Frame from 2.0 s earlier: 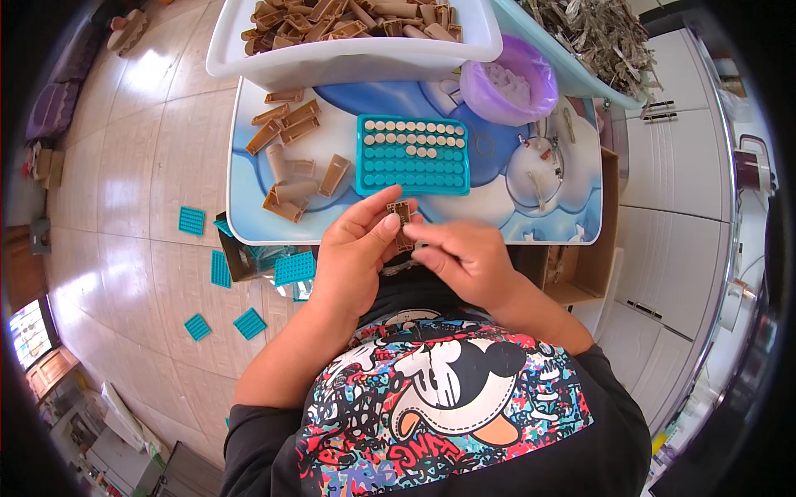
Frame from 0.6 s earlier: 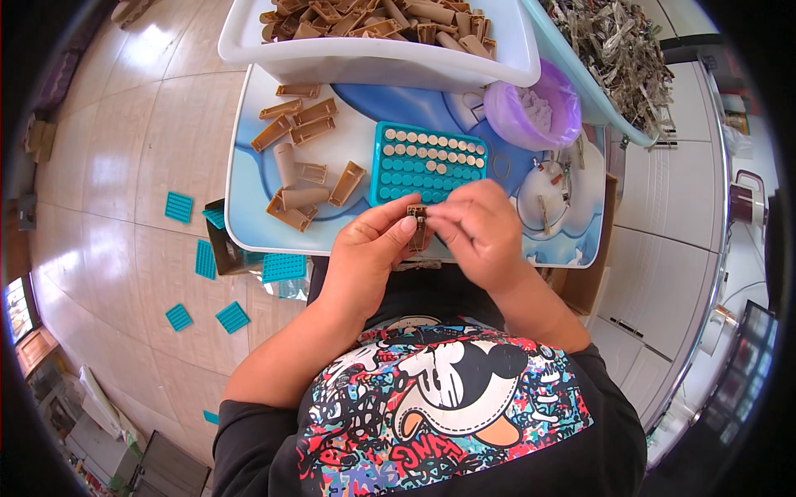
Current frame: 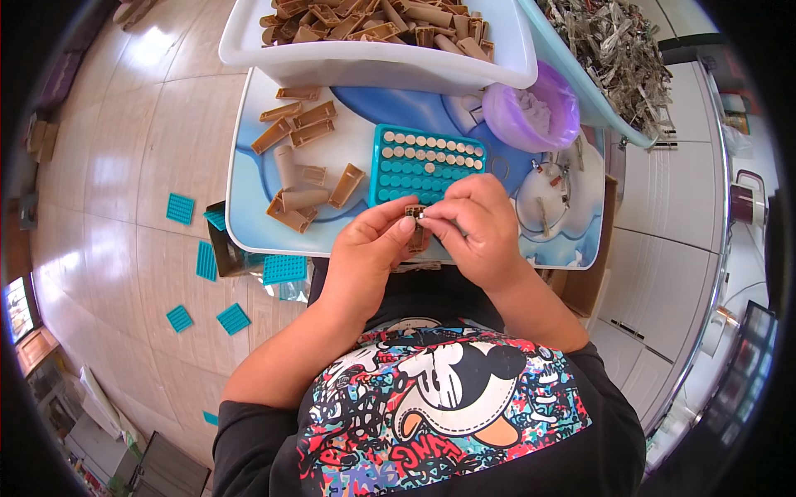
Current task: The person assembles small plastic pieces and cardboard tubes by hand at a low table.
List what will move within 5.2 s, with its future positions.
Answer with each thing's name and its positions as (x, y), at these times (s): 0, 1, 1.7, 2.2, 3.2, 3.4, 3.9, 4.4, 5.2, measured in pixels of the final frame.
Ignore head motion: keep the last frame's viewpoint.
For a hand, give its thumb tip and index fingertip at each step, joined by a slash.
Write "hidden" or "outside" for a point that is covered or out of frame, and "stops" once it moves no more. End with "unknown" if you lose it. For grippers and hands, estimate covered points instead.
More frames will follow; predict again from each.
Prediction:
brown plastic half-shell with light wiring: (414, 229) (416, 231) (408, 238) (401, 268) (420, 254) (418, 255) (422, 247) (441, 258) (447, 255)
brown plastic half-shell cover: (346, 185) (346, 185) (346, 185) (342, 193) (437, 254) (428, 256) (426, 245) (445, 256) (450, 252)
left hand: (408, 219)/(414, 202) (410, 219)/(416, 202) (404, 220)/(413, 206) (402, 244)/(414, 242) (405, 224)/(435, 220) (395, 219)/(432, 218) (429, 249)/(428, 213) (441, 275)/(421, 203) (442, 265)/(443, 264)
right hand: (431, 220)/(439, 213) (432, 217)/(441, 210) (422, 228)/(425, 218) (352, 208)/(350, 169) (434, 284)/(453, 222) (426, 285)/(440, 225) (425, 284)/(435, 230) (447, 269)/(444, 237) (462, 247)/(451, 237)

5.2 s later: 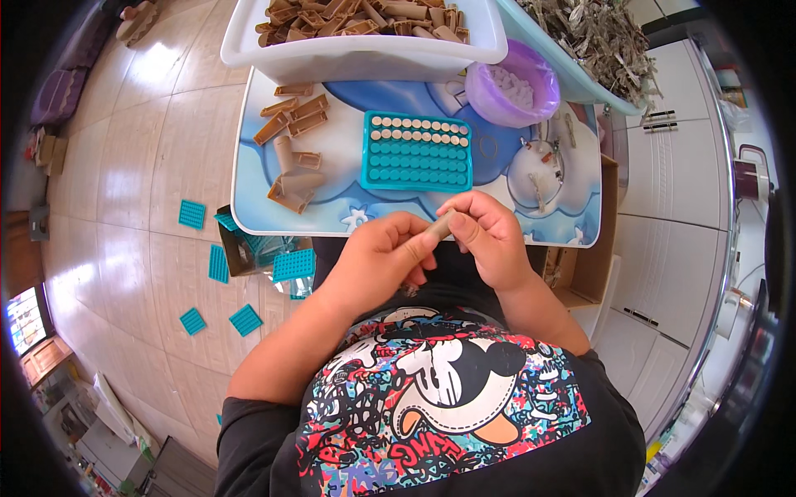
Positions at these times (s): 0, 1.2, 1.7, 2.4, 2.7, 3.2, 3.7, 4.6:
brown plastic half-shell with light wiring: (438, 230) (417, 229) (415, 231) (418, 229) (413, 226) (411, 228) (413, 229) (416, 232)
brown plastic half-shell cover: (440, 227) (420, 228) (418, 230) (419, 229) (415, 226) (412, 228) (414, 229) (418, 232)
small clear plastic tab: hidden hidden hidden (524, 73) (534, 69) (429, 217) stops
left hand: (432, 239)/(436, 241) (413, 210)/(425, 203) (413, 210)/(423, 204) (414, 209)/(425, 201) (407, 205)/(419, 195) (401, 209)/(422, 201) (402, 208)/(423, 202) (406, 208)/(427, 207)
right hand: (450, 220)/(441, 213) (514, 76)/(515, 74) (494, 73)/(483, 66) (521, 75)/(525, 73) (535, 76)/(540, 73) (442, 224)/(447, 216) stops

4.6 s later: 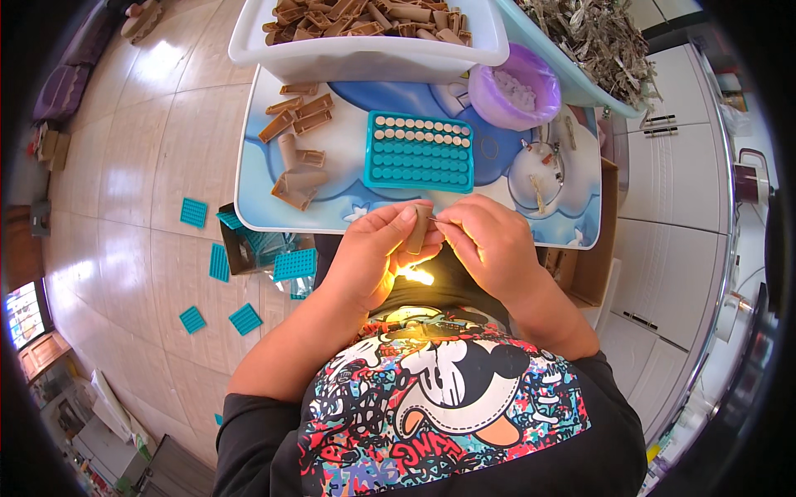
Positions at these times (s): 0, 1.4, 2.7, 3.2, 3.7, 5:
brown plastic half-shell: (306, 181) (306, 181) hidden (453, 326) (418, 266) (411, 239)
LED light string with small circuit board: hidden hidden hidden (583, 164) (448, 280) (430, 276)
left hand: (408, 207)/(428, 206) (411, 211)/(430, 213) (303, 204)/(297, 177) (442, 333)/(457, 323) (435, 221)/(461, 241) (406, 212)/(410, 192)
right hand: (442, 228)/(449, 216) (443, 233)/(449, 228) (600, 235)/(604, 238) (589, 185)/(588, 183) (471, 281)/(476, 269) (427, 269)/(427, 264)

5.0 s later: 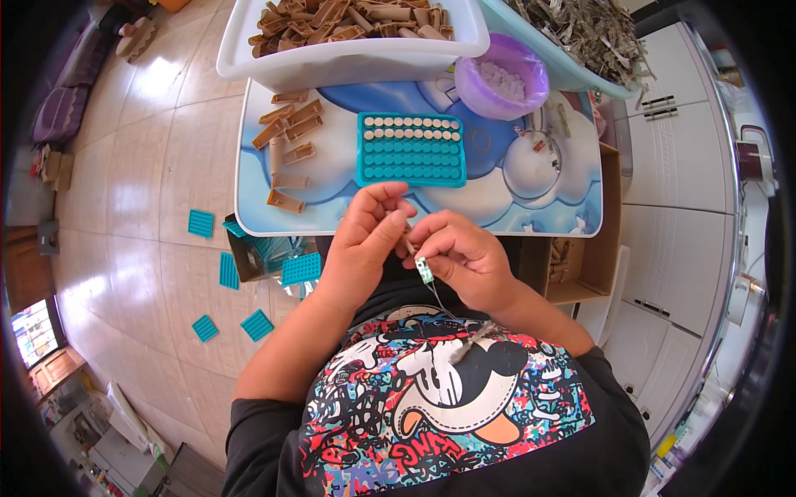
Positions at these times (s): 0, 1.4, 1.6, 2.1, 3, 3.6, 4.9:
brown plastic half-shell: (405, 236) (410, 230) (401, 224) (390, 215) (394, 215) (395, 218) (403, 207)
LED light string with small circuit board: (425, 271) (408, 283) (410, 275) (418, 264) (399, 261) (400, 252) (401, 244)
left hand: (399, 210)/(402, 189) (402, 216)/(416, 201) (392, 209)/(402, 196) (377, 201)/(384, 187) (384, 204)/(394, 191) (387, 203)/(398, 188) (391, 188)/(404, 182)
right hand: (422, 265)/(422, 259) (427, 232)/(428, 220) (420, 242)/(423, 226) (420, 246)/(425, 224) (411, 247)/(409, 236) (433, 200)/(429, 187) (459, 154)/(464, 146)

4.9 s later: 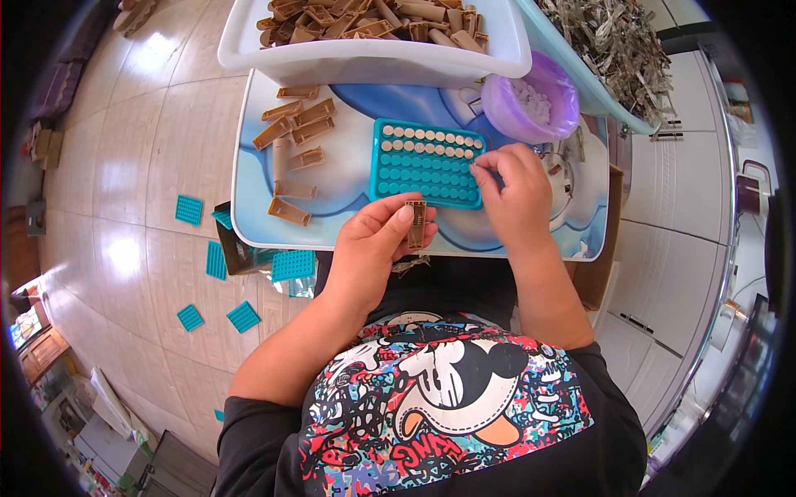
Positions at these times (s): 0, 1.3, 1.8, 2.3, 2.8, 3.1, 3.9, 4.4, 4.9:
brown plastic half-shell: (415, 224) (416, 224) (416, 224) (415, 224) (409, 226) (383, 242) (366, 234) (380, 248) (397, 253)
brown plastic half-shell cover: (280, 158) (280, 158) (280, 158) (280, 158) (280, 158) (280, 158) (375, 205) (399, 252) (425, 267)
LED light string with small circuit board: (412, 263) (412, 262) (412, 262) (412, 262) (405, 267) (401, 270) (393, 265) hidden hidden
left hand: (406, 204)/(418, 196) (405, 206)/(418, 198) (405, 205)/(418, 197) (406, 207)/(419, 198) (403, 209)/(416, 200) (377, 223)/(392, 216) (351, 215)/(365, 204) (371, 230)/(388, 224) (391, 231)/(409, 229)
right hand: (478, 172)/(485, 164) (436, 211)/(443, 205) (451, 189)/(450, 175) (442, 196)/(452, 191) (420, 215)/(425, 209) (392, 209)/(392, 199) (401, 213)/(394, 200) (414, 278)/(410, 257) (432, 283)/(416, 233)

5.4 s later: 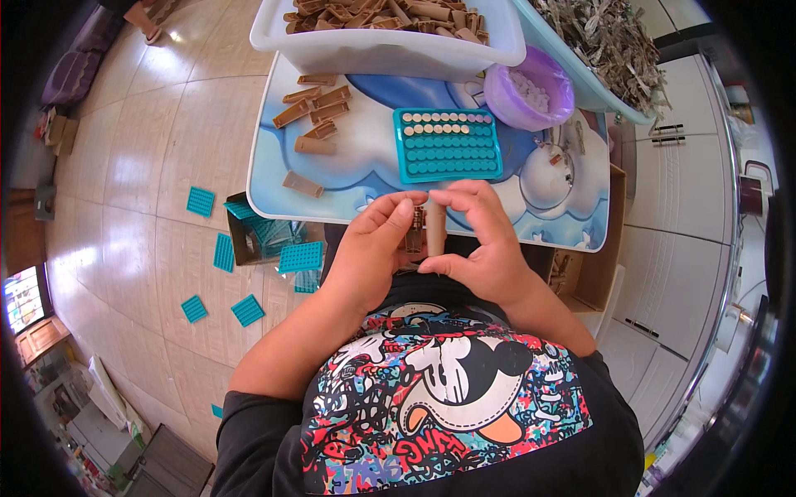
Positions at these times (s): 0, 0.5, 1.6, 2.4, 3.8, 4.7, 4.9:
brown plastic half-shell: (417, 232) (416, 231) (447, 221) (434, 225) stops
brown plastic half-shell cover: (435, 229) (424, 229) (451, 217) (438, 220) stops
small clear plastic tab: hidden hidden hidden hidden (450, 200) (445, 216) (446, 215)
left hand: (401, 199)/(424, 198) (396, 195)/(430, 197) (434, 227)/(430, 217) (432, 211)/(445, 199) (420, 201)/(435, 198) (421, 206)/(441, 201) (421, 206)/(441, 201)
right hand: (427, 265)/(436, 191) (418, 262)/(426, 201) (465, 222)/(459, 201) (504, 78)/(493, 75) (467, 212)/(463, 203) (455, 220)/(462, 215) (456, 219)/(463, 214)

